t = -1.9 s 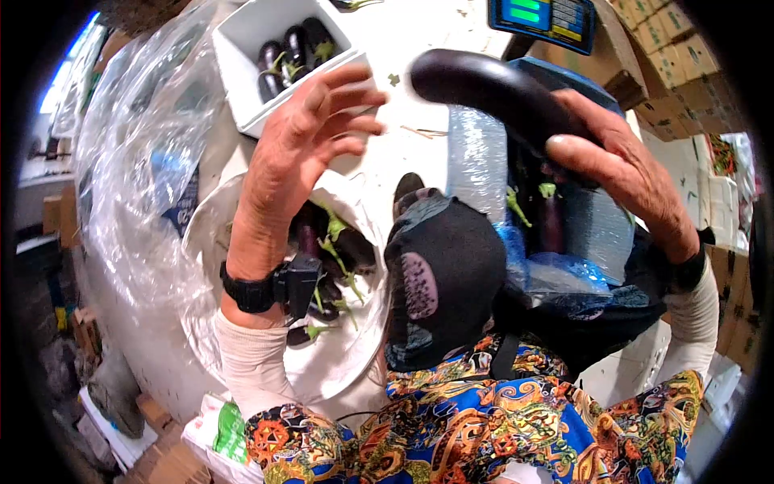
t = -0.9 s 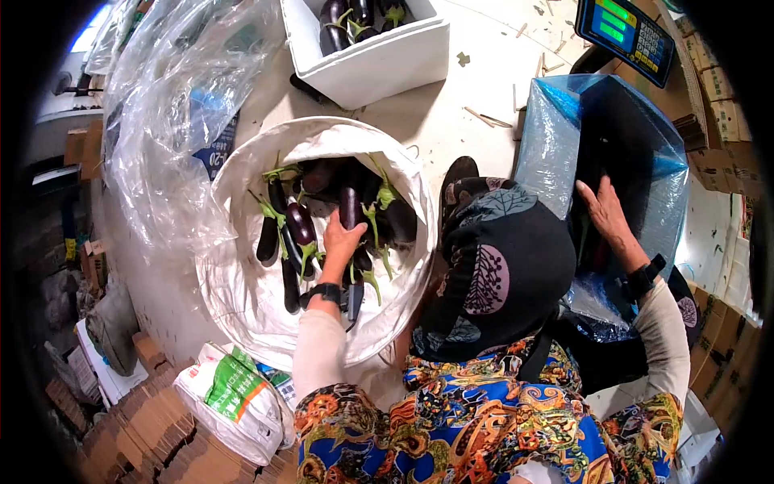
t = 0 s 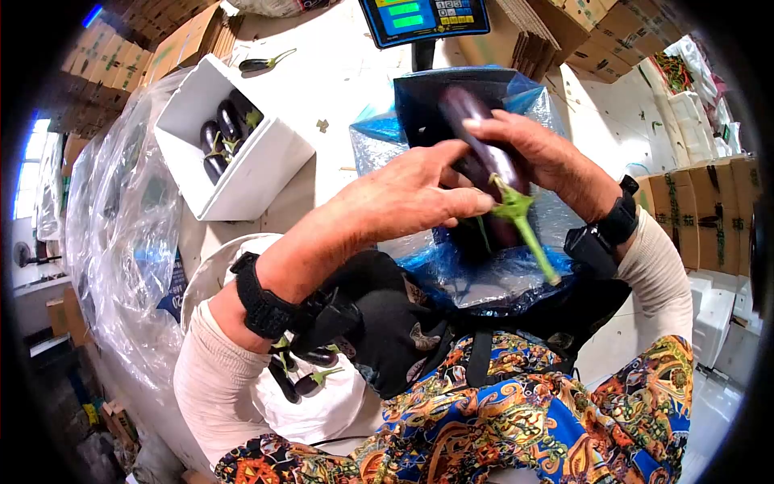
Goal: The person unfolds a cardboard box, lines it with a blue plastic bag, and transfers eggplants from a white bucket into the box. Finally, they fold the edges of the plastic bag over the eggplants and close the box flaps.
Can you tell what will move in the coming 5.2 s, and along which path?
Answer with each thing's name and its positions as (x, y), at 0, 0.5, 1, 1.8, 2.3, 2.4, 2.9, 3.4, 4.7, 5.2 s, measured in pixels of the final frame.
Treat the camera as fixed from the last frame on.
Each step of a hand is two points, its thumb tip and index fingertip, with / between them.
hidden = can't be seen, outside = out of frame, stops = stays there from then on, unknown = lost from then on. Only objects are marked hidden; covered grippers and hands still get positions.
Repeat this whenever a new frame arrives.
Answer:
purple eggplant with long stem: (481, 139) (499, 171) (502, 181) (484, 167) stops
fat dark purple eggplant: (323, 296) (323, 296) (323, 296) (271, 300) (457, 174) (497, 187) (482, 222) (257, 209) (335, 374) (335, 374)
slender dark eggplant with long stem: hidden hidden hidden hidden hidden hidden hidden hidden (254, 304) (467, 210)
left hand: (481, 202)/(475, 165) (306, 228)/(310, 219) (311, 304)/(312, 298) (294, 303)/(271, 288) (365, 115)/(367, 79) (362, 110)/(372, 94) (311, 207)/(314, 201) (232, 183)/(231, 151) (271, 323)/(240, 308) (234, 284)/(228, 278)
right hand: (473, 120)/(465, 128) (478, 152)/(473, 119) (465, 165)/(468, 133) (476, 145)/(474, 132) (442, 124)/(398, 132) (482, 143)/(454, 143) (458, 198)/(478, 173) (254, 233)/(234, 148) (321, 240)/(281, 209) (470, 201)/(470, 175)

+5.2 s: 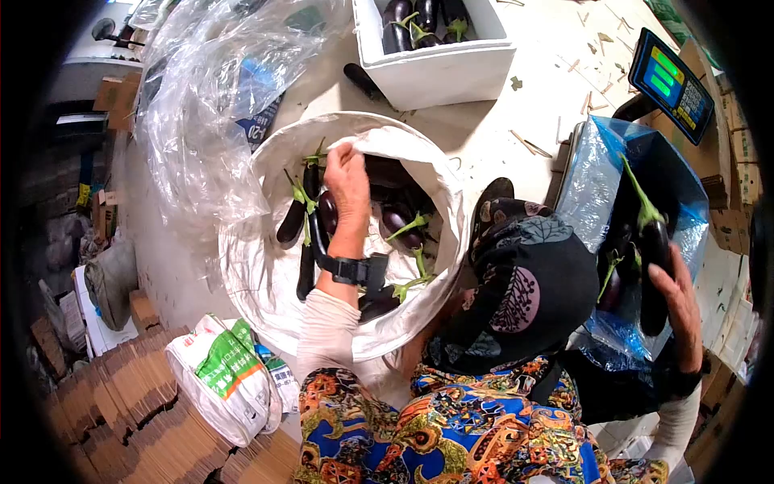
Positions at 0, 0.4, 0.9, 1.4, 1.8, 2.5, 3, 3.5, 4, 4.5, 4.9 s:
slender dark eggplant with long stem: (654, 272) (609, 270) (605, 267) (626, 268) (626, 268) (627, 274) (683, 279) (673, 296) (675, 285) (683, 207) (376, 205)
plump reddish-purple eggplant: (385, 177) (390, 177) (369, 208) (564, 161) (641, 240) (447, 150) (629, 246) (578, 283) (606, 278) (607, 271) (607, 271)
left hand: (364, 153)/(359, 144) (378, 191)/(376, 172) (361, 218)/(361, 189) (558, 161)/(613, 112) (655, 219)/(684, 226) (431, 154)/(482, 118) (648, 216)/(677, 232) (598, 274)/(610, 285) (634, 254)/(659, 258) (715, 239)/(704, 175) (400, 223)/(395, 189)
right hand: (657, 267)/(654, 245) (607, 263)/(618, 255) (592, 276)/(619, 258) (665, 264)/(662, 252) (680, 278)/(677, 261) (633, 260)/(638, 245) (700, 248)/(688, 242) (696, 262)/(684, 263) (701, 257)/(690, 256) (732, 237)/(716, 213) (709, 251)/(701, 243)

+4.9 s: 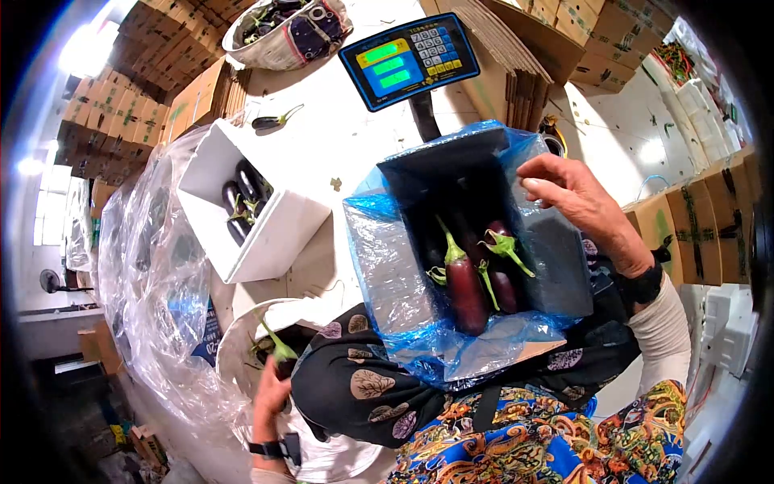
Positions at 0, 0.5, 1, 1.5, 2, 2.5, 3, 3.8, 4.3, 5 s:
plump reddish-purple eggplant: (466, 292) (466, 292) (466, 292) (466, 292) (466, 292) (466, 292) (478, 279) (486, 284) (472, 291) (472, 297)
left hand: (300, 376)/(288, 355) (338, 399)/(334, 392) (337, 390)/(336, 383) (318, 334)/(320, 325) (335, 268)/(338, 258) (448, 252)/(426, 236) (455, 228)/(442, 190) (464, 225)/(463, 227) (461, 249)/(450, 225) (448, 227)/(441, 211)
right hand: (530, 183)/(521, 180) (533, 181)/(527, 178) (557, 161)/(553, 152) (558, 161)/(557, 146) (544, 175)/(550, 159) (545, 174)/(548, 144) (528, 222)/(521, 205) (488, 312)/(494, 272) (484, 316)/(474, 262) (507, 268)/(503, 259)

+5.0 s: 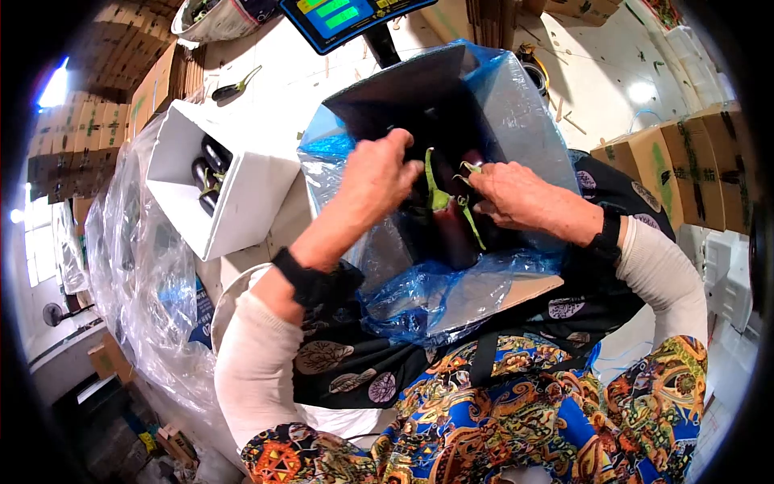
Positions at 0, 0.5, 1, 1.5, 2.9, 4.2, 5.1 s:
plump reddish-purple eggplant: (453, 234) (453, 234) (442, 241) (349, 191) (222, 271) (360, 321) hidden
left hand: (413, 161)/(404, 144) (309, 126)/(301, 130) (346, 117)/(343, 81) (347, 117)/(349, 105) (193, 215)/(205, 210) (371, 331)/(358, 325) (272, 338)/(263, 321)
right hand: (490, 202)/(484, 192) (480, 149)/(487, 138) (429, 181)/(432, 182) (430, 199)/(441, 199) (434, 155)/(444, 142) (436, 177)/(434, 158) (456, 160)/(453, 137)

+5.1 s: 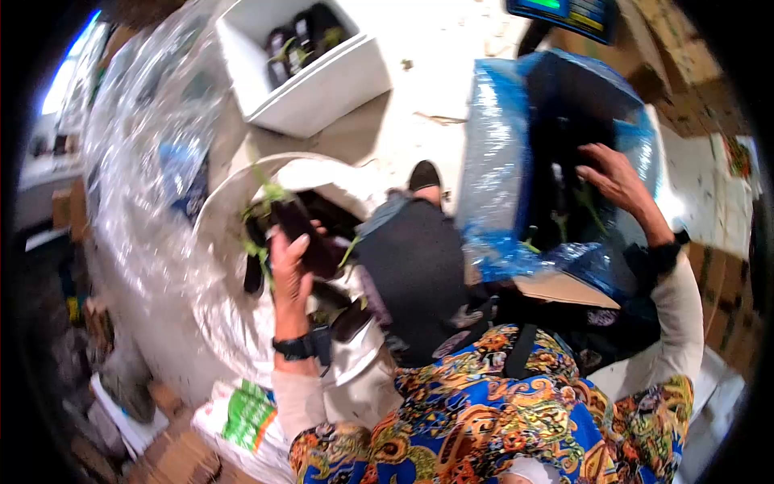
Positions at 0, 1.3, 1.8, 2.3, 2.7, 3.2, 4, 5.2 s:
slender dark eggplant with long stem: (305, 237) (543, 207) (543, 196) (557, 197) (557, 197) hidden hidden hidden
blue plastic liner bag: (559, 175) (559, 175) (559, 175) (558, 182) (565, 175) (589, 214) (555, 227) (561, 206)
left hand: (305, 238)/(299, 214) (549, 190)/(549, 145) (547, 200)/(559, 188) (525, 76)/(513, 45) (525, 51)/(531, 52) (570, 224)/(566, 209) (535, 261)/(554, 214) (577, 149)/(576, 156)
right hand: (582, 168)/(582, 150) (556, 253)/(548, 250) (554, 262)/(550, 257) (631, 133)/(634, 108) (655, 120)/(651, 118) (655, 231)/(656, 230) (575, 260)/(568, 247) (569, 287)/(585, 267)

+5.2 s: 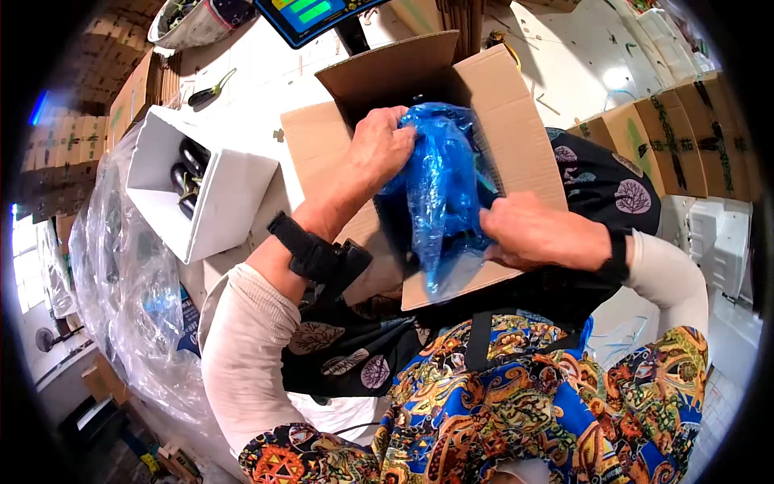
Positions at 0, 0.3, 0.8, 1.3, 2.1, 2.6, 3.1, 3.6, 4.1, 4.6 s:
blue plastic liner bag: (438, 188) (437, 193) (439, 193) (429, 178) (435, 187) (425, 185) (415, 174) (426, 180) (433, 173) (438, 174)
left hand: (411, 125)/(419, 130) (411, 141)/(409, 135) (393, 157)/(397, 153) (455, 198)/(446, 197) (421, 157)/(430, 156) (382, 88)/(388, 62) (379, 116)/(386, 106) (409, 169)/(411, 143) (428, 187)/(410, 151) (434, 221)/(412, 150)
right hand: (489, 261)/(499, 230) (445, 183)/(454, 186) (479, 178)/(471, 175) (419, 147)/(416, 150) (440, 166)/(445, 158) (429, 167)/(425, 161) (438, 196)/(431, 176) (437, 206)/(443, 176) (464, 243)/(463, 216) (471, 237)/(489, 208)

